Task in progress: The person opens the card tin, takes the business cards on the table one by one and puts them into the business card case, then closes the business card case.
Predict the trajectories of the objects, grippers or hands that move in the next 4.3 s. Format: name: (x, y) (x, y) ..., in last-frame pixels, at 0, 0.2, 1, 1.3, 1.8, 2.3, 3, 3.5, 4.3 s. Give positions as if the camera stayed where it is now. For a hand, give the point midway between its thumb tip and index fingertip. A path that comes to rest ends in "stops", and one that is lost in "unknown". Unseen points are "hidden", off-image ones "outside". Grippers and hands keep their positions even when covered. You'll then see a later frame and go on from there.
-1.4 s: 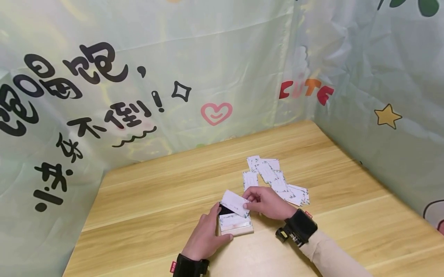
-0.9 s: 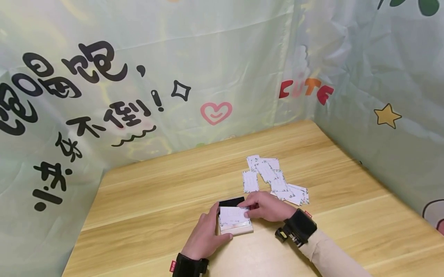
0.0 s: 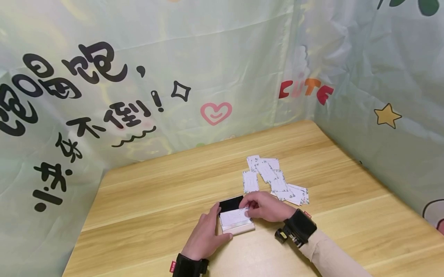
leaf-bordered business card: (277, 181) (277, 181) (277, 181) (275, 180) (275, 179) (273, 169) (248, 185) (240, 198) (235, 215)
right hand: (246, 213) (247, 215) (252, 201) (274, 180) (280, 180) (280, 175) (258, 183) (251, 199) (247, 212)

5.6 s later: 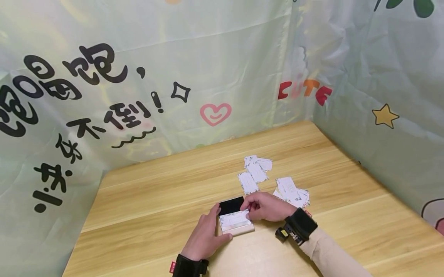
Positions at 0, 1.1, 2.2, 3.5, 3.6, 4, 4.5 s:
leaf-bordered business card: (287, 189) hidden (263, 183) (235, 205) (236, 207) (235, 215) (235, 217)
right hand: (248, 216) (279, 185) (269, 180) (248, 207) (248, 208) (245, 210) (246, 212)

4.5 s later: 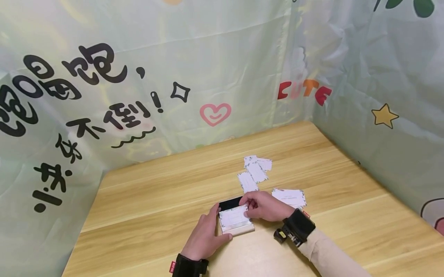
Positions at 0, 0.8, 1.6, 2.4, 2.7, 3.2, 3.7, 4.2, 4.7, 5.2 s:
pale marbled business card: (289, 197) hidden (276, 184) (275, 172) (269, 173) (245, 193) (237, 205) (235, 212) (235, 216) (235, 219)
right hand: (245, 212) (266, 198) (276, 183) (277, 172) (274, 173) (255, 192) (249, 206) (248, 211) (247, 214) (247, 217)

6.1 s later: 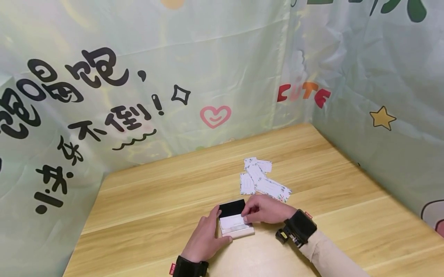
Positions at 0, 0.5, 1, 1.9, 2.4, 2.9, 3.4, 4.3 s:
leaf-bordered business card: (278, 189) (275, 188) (272, 186) (266, 177) (250, 191) (235, 210) (235, 219) (236, 222)
right hand: (248, 220) (272, 188) (276, 189) (274, 177) (260, 190) (249, 210) (247, 217) (249, 219)

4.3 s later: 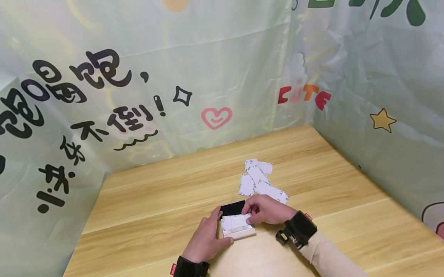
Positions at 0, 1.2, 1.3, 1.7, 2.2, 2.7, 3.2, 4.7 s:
white patterned business card: (274, 192) (267, 190) (266, 190) (264, 184) (262, 179) (263, 182) (260, 185) (250, 183)
right hand: (249, 220) (273, 192) (272, 192) (272, 191) (274, 188) (275, 190) (271, 193) (259, 188)

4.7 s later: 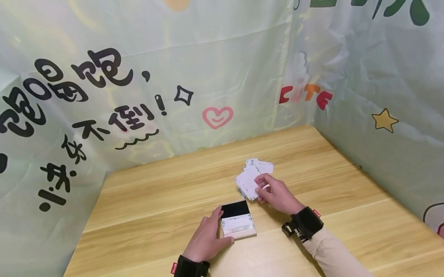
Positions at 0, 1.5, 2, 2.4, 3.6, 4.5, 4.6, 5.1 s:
white patterned business card: (250, 183) (238, 210) (236, 218) (237, 222) stops
right hand: (260, 188) (250, 210) (247, 212) (248, 217) (272, 190) (275, 185) stops

